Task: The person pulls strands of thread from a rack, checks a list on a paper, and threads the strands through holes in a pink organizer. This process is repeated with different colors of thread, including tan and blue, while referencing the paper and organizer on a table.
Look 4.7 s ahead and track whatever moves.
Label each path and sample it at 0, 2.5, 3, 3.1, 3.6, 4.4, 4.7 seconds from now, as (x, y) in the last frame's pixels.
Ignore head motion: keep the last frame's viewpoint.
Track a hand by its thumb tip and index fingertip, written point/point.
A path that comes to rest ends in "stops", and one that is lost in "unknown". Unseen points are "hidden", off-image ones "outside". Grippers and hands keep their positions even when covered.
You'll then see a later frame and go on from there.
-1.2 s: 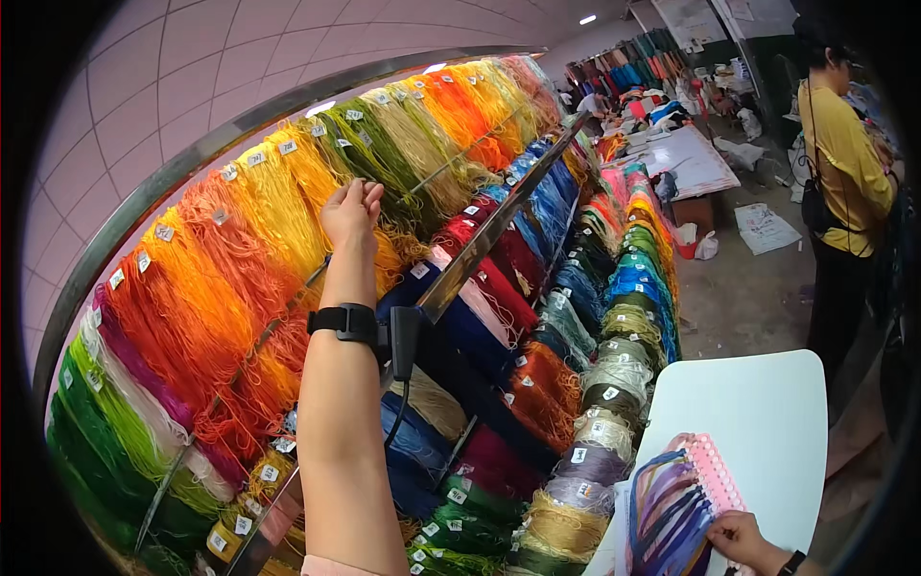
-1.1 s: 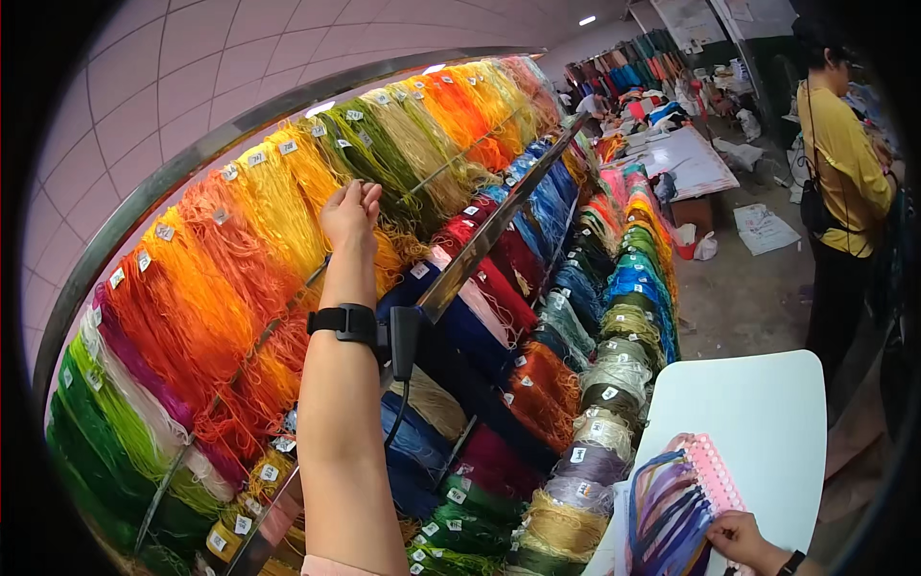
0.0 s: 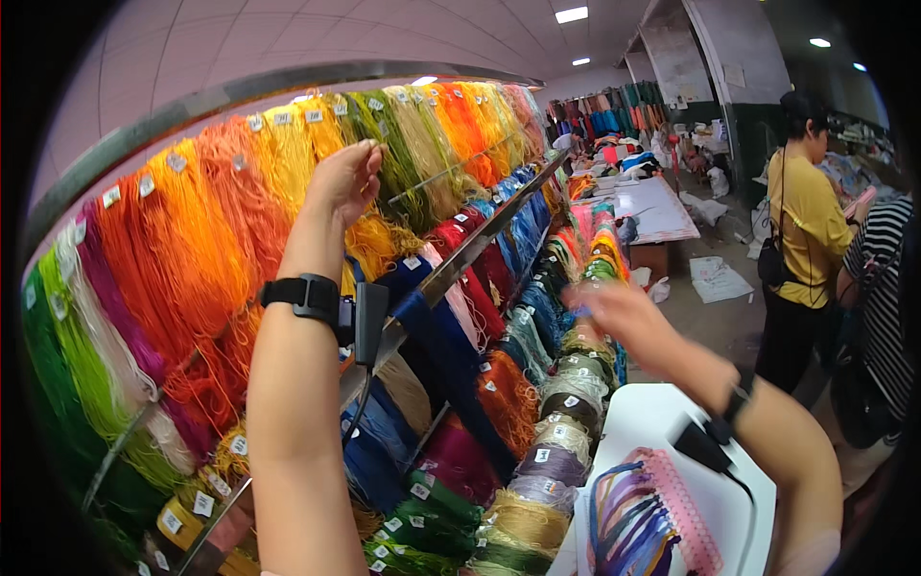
olive green thread strand: (373, 141) (609, 500) (747, 515) (745, 505) (738, 475) stops
left hand: (368, 141)/(377, 144) outside outside outside (687, 551)/(693, 553) (691, 546)/(697, 545) (692, 545)/(699, 546)

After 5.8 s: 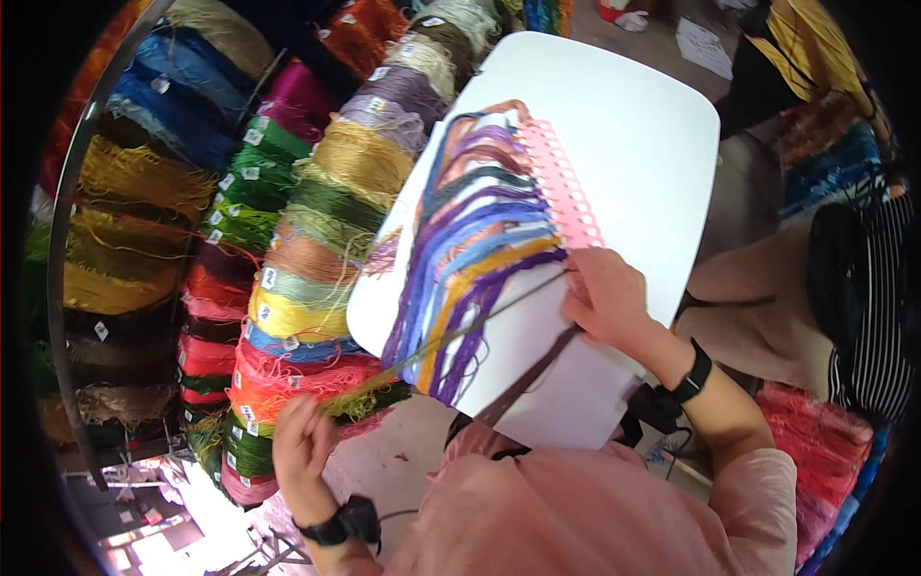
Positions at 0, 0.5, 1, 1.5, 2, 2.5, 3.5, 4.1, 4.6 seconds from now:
pink thread organizer with threads: (570, 209) (590, 226) (702, 269) (618, 220) (596, 226) (593, 229) (596, 231) (565, 231) (561, 227)
printed paper color list: hidden hidden (457, 255) (437, 276) (435, 275) (444, 274) (452, 276) (426, 273) (420, 264)
olive green thread strand: (446, 338) (530, 336) (530, 336) hidden hidden hidden hidden hidden hidden
left hand: (304, 400)/(308, 424) (385, 320)/(385, 319) (421, 287)/(413, 278) (396, 351)/(372, 331) (450, 341)/(425, 305) (453, 340)/(418, 289) (460, 339)/(422, 284) (427, 322)/(392, 279) (408, 308)/(372, 286)
right hand: (578, 295)/(575, 262) (611, 296)/(632, 255) (711, 348)/(714, 332) (638, 261)/(634, 257) (617, 269)/(616, 269) (614, 272)/(616, 270) (618, 274)/(619, 273) (571, 275)/(582, 256) (604, 282)/(599, 262)

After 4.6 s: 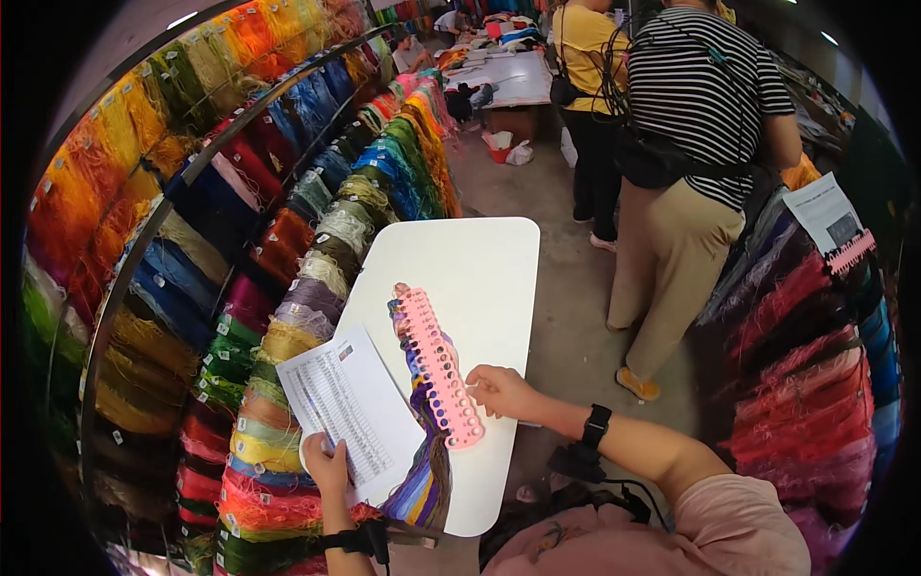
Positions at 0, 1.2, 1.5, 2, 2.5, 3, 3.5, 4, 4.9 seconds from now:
pink thread organizer with threads: (439, 367) (439, 367) (439, 367) (423, 346) (411, 328) (400, 313) (425, 338) (437, 330) hidden
printed paper color list: (350, 413) (294, 453) (374, 417) (421, 285) (397, 262) (382, 371) (397, 414) (389, 402) (288, 246)
left hand: (347, 446)/(320, 433) (327, 480)/(327, 469) (389, 425)/(391, 421) (410, 324)/(413, 332) (420, 275)/(423, 290) (447, 387)/(450, 413) (417, 451)/(408, 456) (396, 458)/(380, 479) (242, 249)/(239, 249)
right hand: (468, 394)/(468, 381) (504, 298)/(500, 303) (470, 367)/(468, 374) (436, 309)/(426, 315) (432, 259)/(417, 267) (444, 279)/(409, 283) (432, 295)/(421, 301) (239, 133)/(239, 138) (213, 81)/(212, 83)

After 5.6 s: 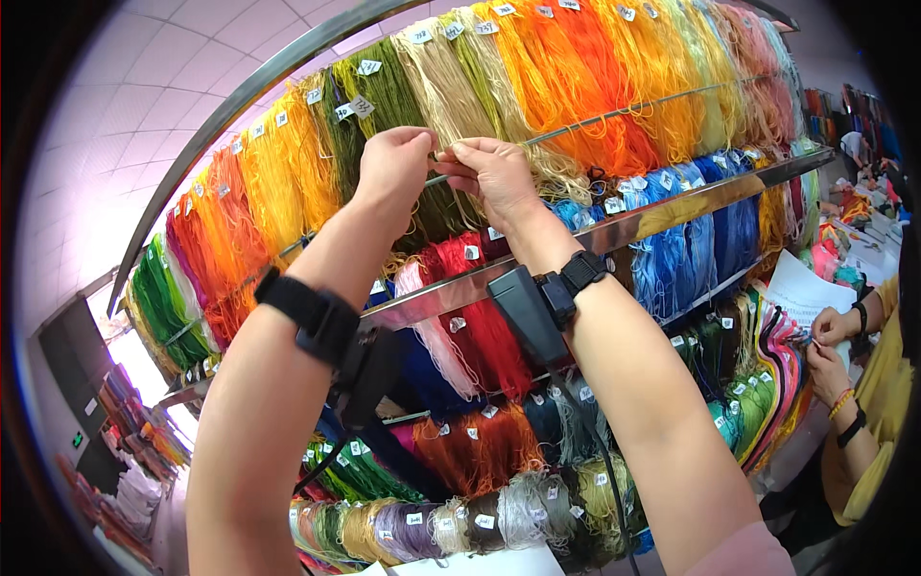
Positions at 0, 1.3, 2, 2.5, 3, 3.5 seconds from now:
tan thread strands: (437, 151) (441, 142) (372, 235) (161, 561) (204, 450) (360, 277)
left hand: (429, 136)/(438, 135) (423, 127)/(431, 131) (351, 320)/(345, 320) (150, 511)/(154, 514) (167, 370)/(176, 379) (400, 140)/(414, 148)
right hand: (457, 141)/(448, 147) (456, 143)/(442, 154) (464, 155)/(456, 146) (438, 125)/(443, 112) (463, 137)/(457, 142) (464, 142)/(451, 149)

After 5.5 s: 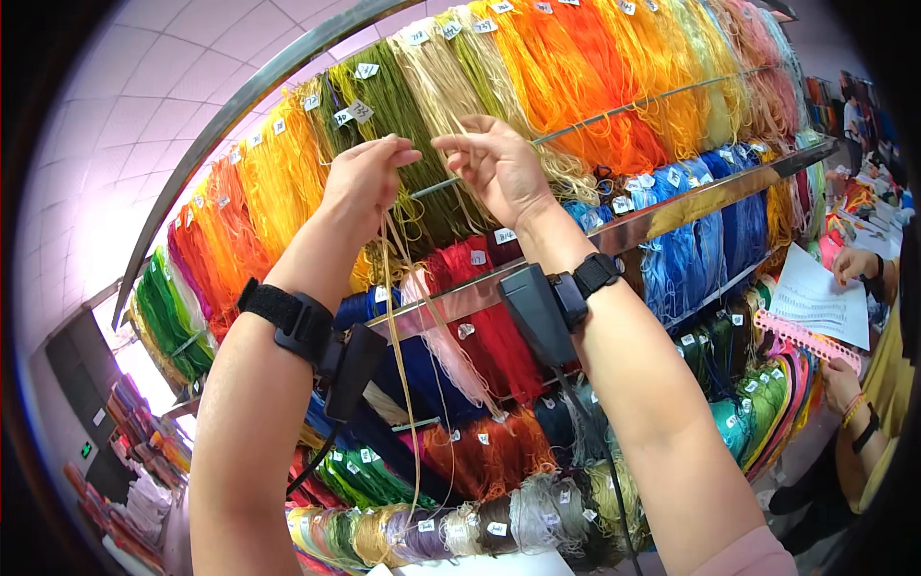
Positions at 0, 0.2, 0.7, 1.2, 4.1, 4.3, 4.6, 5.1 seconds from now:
printed paper color list: (383, 570) (383, 570) (383, 570) (383, 570) (383, 570) (383, 570) outside outside
tan thread strands: (389, 274) (403, 258) (409, 236) (364, 240) (385, 574) (616, 459) (626, 500) (617, 548)
left hand: (392, 136)/(408, 143) (426, 118)/(440, 132) (437, 122)/(439, 131) (339, 126)/(352, 128) outside outside outside outside
right hand: (473, 135)/(465, 143) (451, 144)/(437, 146) (461, 139)/(451, 139) (441, 156)/(439, 154) unknown

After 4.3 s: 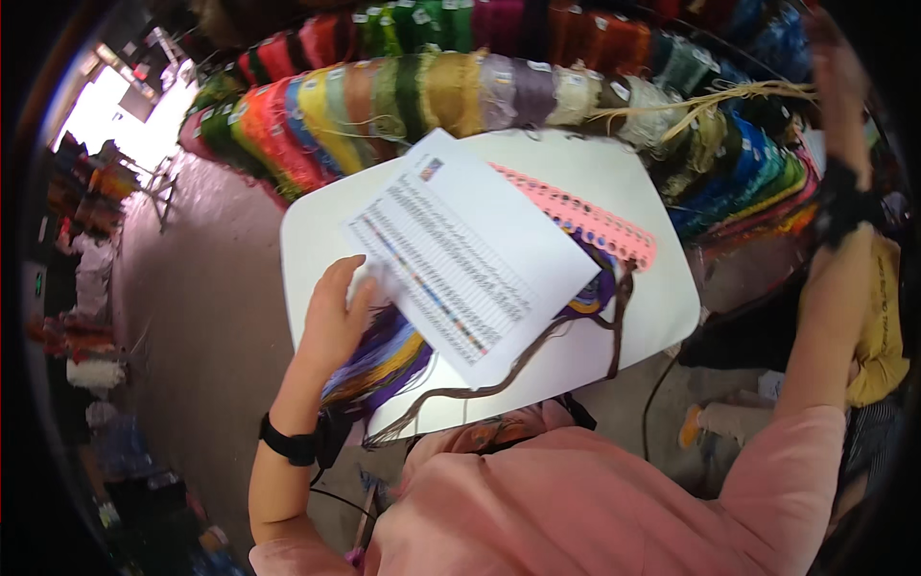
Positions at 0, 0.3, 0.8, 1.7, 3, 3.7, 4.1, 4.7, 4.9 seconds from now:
pink thread organizer with threads: (578, 213) (571, 212) (594, 191) (541, 245) (526, 235) (522, 232) (494, 229) (508, 227) (513, 225)
printed paper color list: (468, 256) (464, 255) (414, 249) (401, 245) stops
tan thread strands: (712, 98) (685, 148) (680, 181) (631, 234) (620, 253) (389, 309) (379, 298) stops
left hand: (372, 285)/(362, 258) (420, 297)/(398, 242) (336, 244)/(335, 209) (518, 300)/(527, 303) (481, 293)/(491, 297) (237, 296)/(235, 321) (236, 325)/(233, 308) (378, 335)/(371, 294) (373, 321)/(365, 284)

